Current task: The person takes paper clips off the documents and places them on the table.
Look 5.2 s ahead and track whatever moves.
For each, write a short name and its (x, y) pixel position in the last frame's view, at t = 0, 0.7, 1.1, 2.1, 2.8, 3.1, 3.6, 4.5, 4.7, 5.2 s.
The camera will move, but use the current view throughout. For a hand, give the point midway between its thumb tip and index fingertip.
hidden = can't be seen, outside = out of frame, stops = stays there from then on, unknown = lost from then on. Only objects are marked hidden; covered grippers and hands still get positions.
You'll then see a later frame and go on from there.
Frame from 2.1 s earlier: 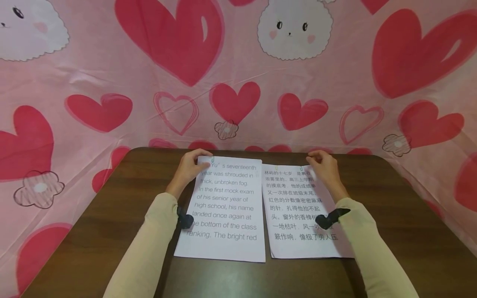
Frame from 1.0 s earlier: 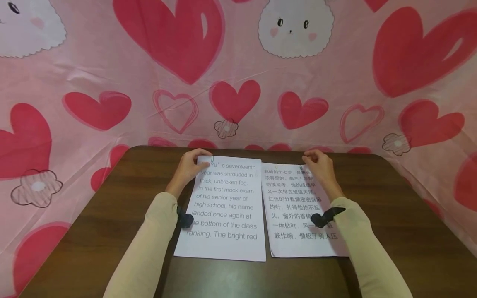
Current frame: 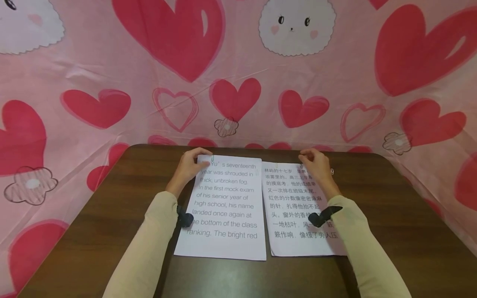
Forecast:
right hand: (303, 154) (300, 153) (297, 152) (296, 151) (293, 150) (292, 150) (289, 150) (281, 149) (280, 148) (276, 147)

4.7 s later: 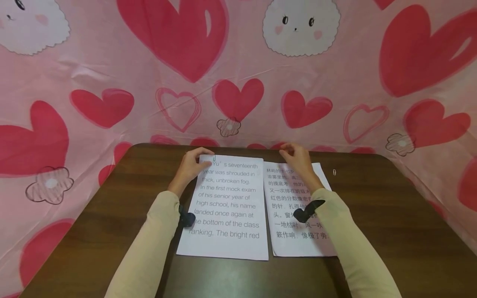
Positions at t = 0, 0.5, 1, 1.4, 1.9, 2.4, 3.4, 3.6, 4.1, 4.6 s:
right hand: (282, 148) (279, 147) (274, 148) (272, 146) (268, 146) (264, 146) (259, 146) (257, 146) (251, 147) (247, 148)

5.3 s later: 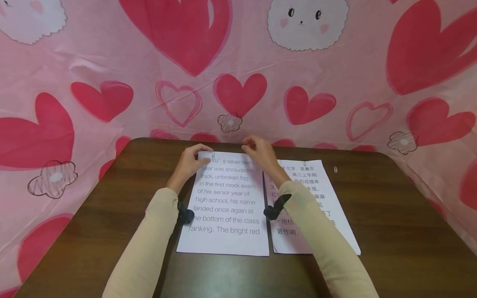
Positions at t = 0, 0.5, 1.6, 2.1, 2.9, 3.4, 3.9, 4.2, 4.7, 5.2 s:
right hand: (243, 145) (239, 145) (226, 148) (223, 149) (220, 149) (219, 150) (219, 152) (217, 153) stops

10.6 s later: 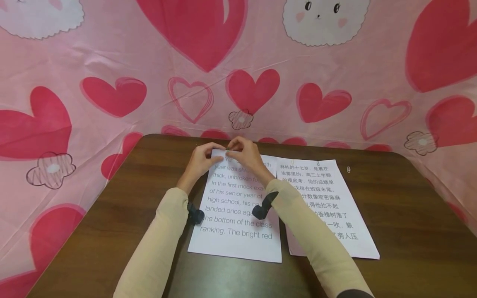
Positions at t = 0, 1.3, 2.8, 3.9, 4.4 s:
green paper clip: (226, 151) (239, 143) (269, 142) (283, 145) (294, 147)
right hand: (227, 150) (240, 142) (272, 143) (286, 145) (296, 147)

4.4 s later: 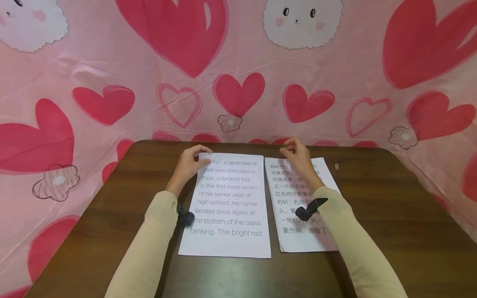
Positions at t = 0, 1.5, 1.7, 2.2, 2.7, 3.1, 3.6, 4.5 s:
green paper clip: (282, 147) (308, 150) (309, 150) (316, 150) (322, 152) (329, 154) (337, 158) (344, 165)
right hand: (284, 146) (311, 150) (314, 150) (320, 151) (327, 153) (334, 154) (342, 158) (349, 163)

